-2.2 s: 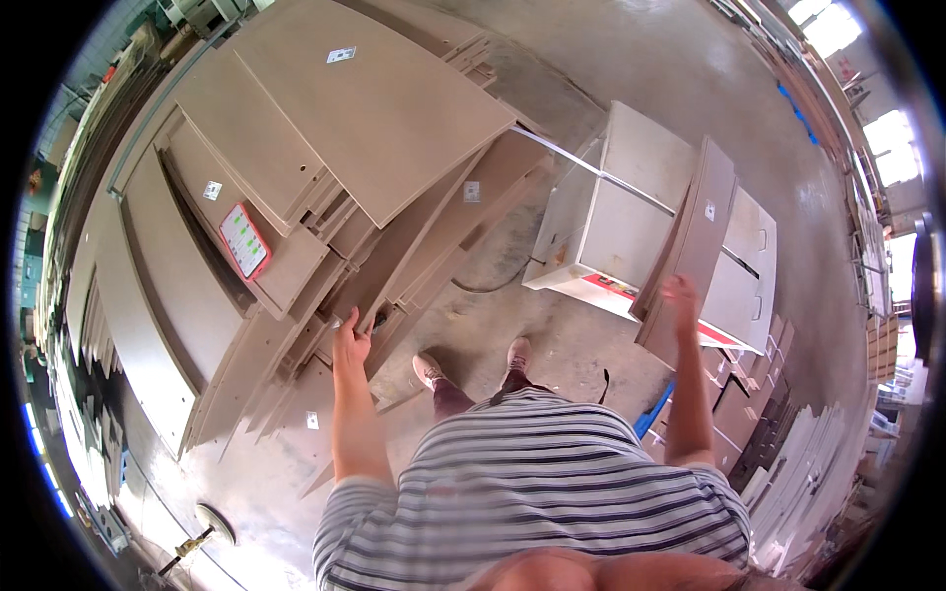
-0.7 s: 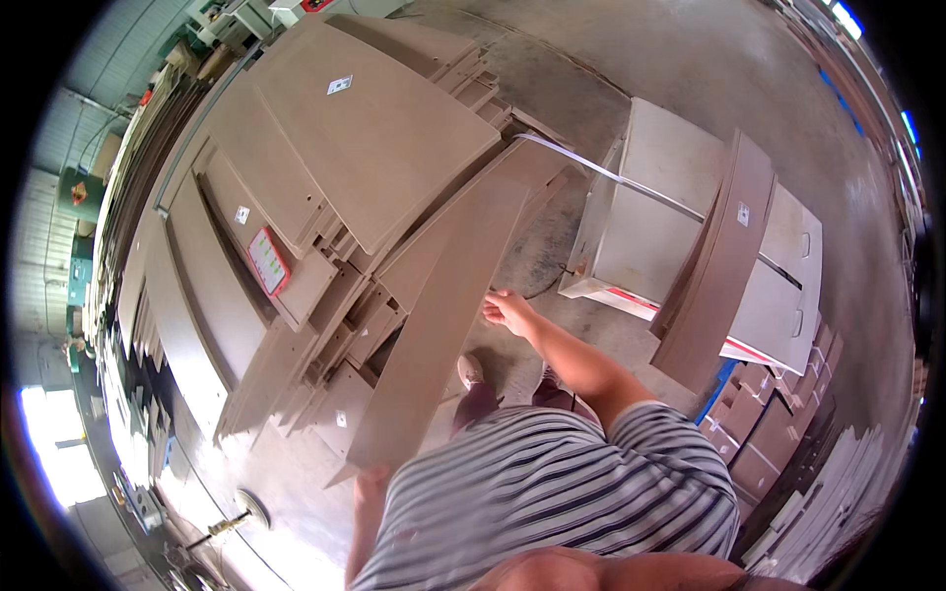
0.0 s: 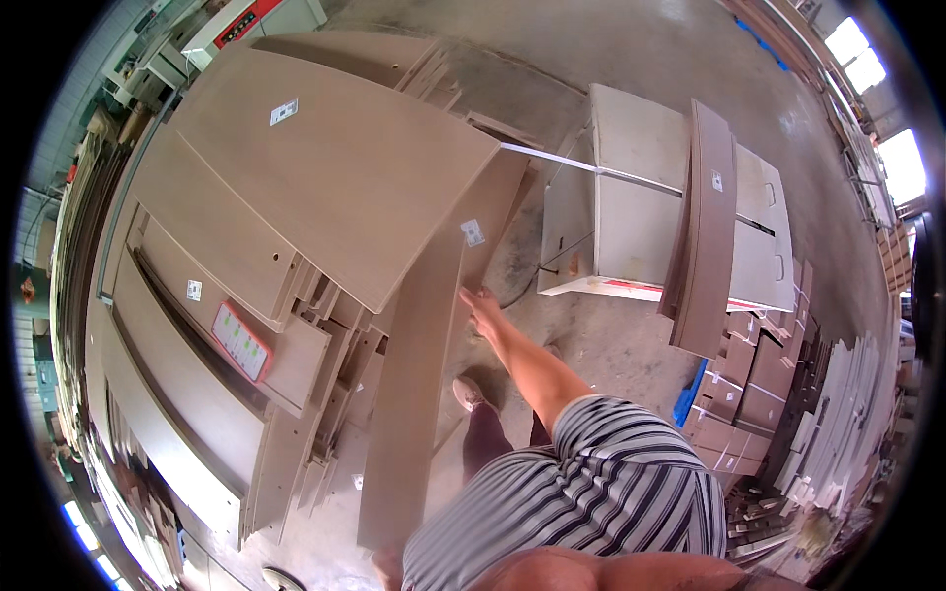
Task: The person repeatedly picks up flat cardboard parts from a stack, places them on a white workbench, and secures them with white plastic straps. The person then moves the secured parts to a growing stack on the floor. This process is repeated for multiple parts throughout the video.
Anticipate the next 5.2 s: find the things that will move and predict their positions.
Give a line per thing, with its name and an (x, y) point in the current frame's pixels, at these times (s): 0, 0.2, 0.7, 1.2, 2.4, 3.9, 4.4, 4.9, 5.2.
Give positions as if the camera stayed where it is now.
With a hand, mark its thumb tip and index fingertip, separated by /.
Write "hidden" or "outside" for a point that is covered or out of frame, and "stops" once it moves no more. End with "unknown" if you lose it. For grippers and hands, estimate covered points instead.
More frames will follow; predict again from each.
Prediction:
stack of long brown boards: (704, 229) (704, 229) (704, 229) (704, 229) (748, 227) (776, 233) (758, 236) (751, 239) (749, 241)
brown board with white label: (482, 233) (484, 288) (595, 297) (730, 264) hidden hidden hidden hidden hidden
long plain brown board: (412, 377) (417, 361) (421, 302) (436, 261) hidden hidden hidden hidden hidden
left hand: (389, 542)/(392, 535) (380, 519)/(383, 510) (381, 407)/(375, 395) (452, 369)/(445, 361) (719, 263)/(704, 236) (752, 261)/(743, 253) (737, 293)/(724, 285) (751, 207)/(730, 202) (745, 207)/(729, 205)
right hand: (459, 293)/(468, 291) (492, 325)/(492, 315) (618, 343)/(618, 334) (719, 282)/(718, 273) (738, 313)/(727, 322) (775, 310)/(777, 310) (768, 326)/(767, 325) (768, 225)/(767, 226) (763, 220)/(760, 224)

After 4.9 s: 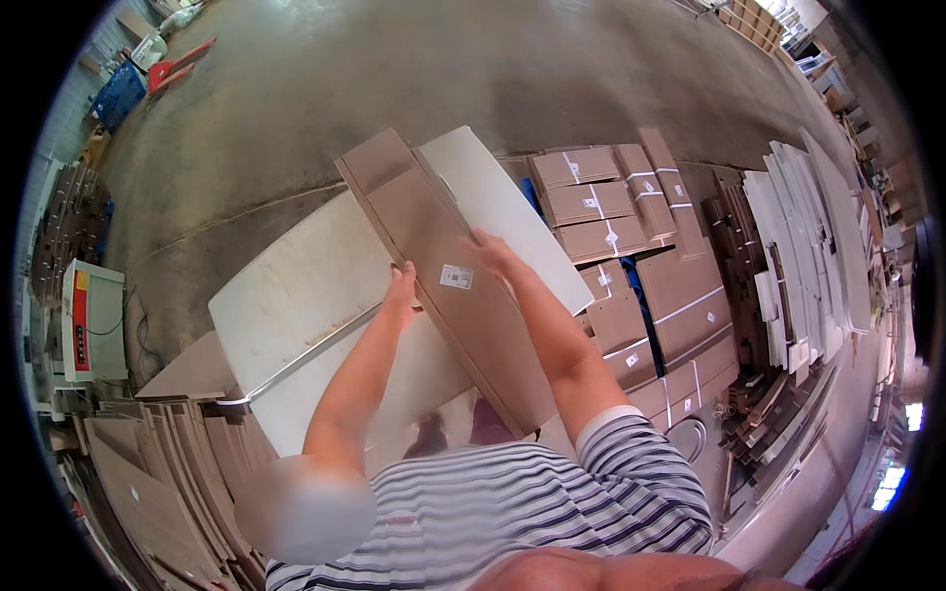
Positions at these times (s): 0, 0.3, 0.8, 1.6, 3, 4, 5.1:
stack of long brown boards: (451, 288) (457, 287) (434, 279) (448, 286) (461, 291) (471, 300) (476, 290)
white plastic strap: (273, 381) (273, 381) (246, 411) (335, 294) (431, 261) stops
left hand: (412, 263)/(400, 266) (409, 266)/(405, 267) (245, 402)/(251, 408) (187, 380)/(195, 377) (351, 298)/(353, 281) (382, 379)/(382, 363) (273, 410)/(258, 419)
right hand: (465, 244)/(481, 230) (456, 243)/(471, 236) (482, 311)/(485, 299) (490, 216)/(483, 207) (547, 381)/(567, 365) (617, 400)/(582, 392) (599, 394)/(582, 389)

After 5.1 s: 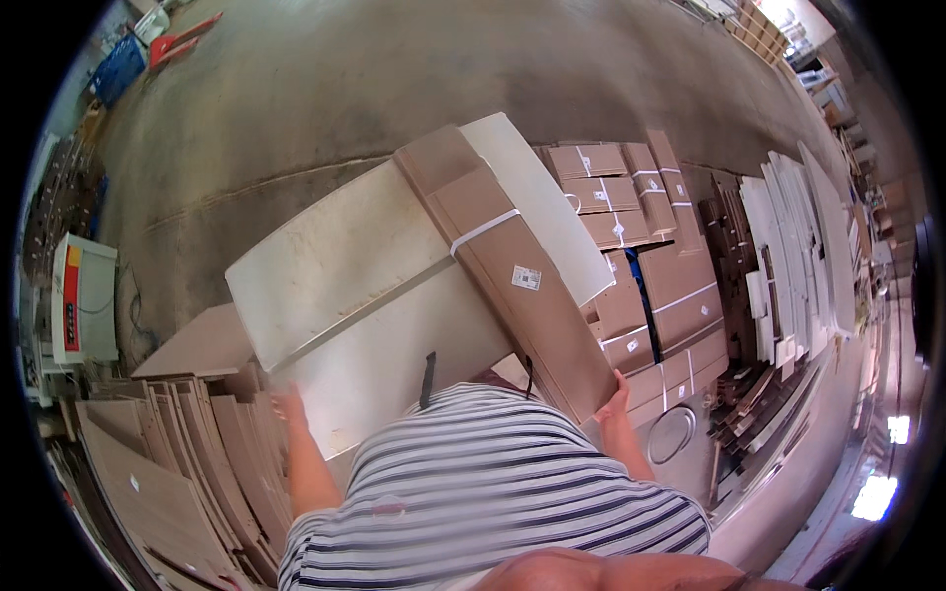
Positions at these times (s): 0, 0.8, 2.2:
stack of long brown boards: (506, 269) (481, 217) (481, 226)
white plastic strap: hidden (332, 353) (395, 252)
left hand: (290, 381)/(271, 390) (239, 382)/(256, 366) (227, 336)/(214, 313)
right hand: (617, 371)/(602, 366) (592, 308)/(578, 311) (531, 214)/(532, 203)

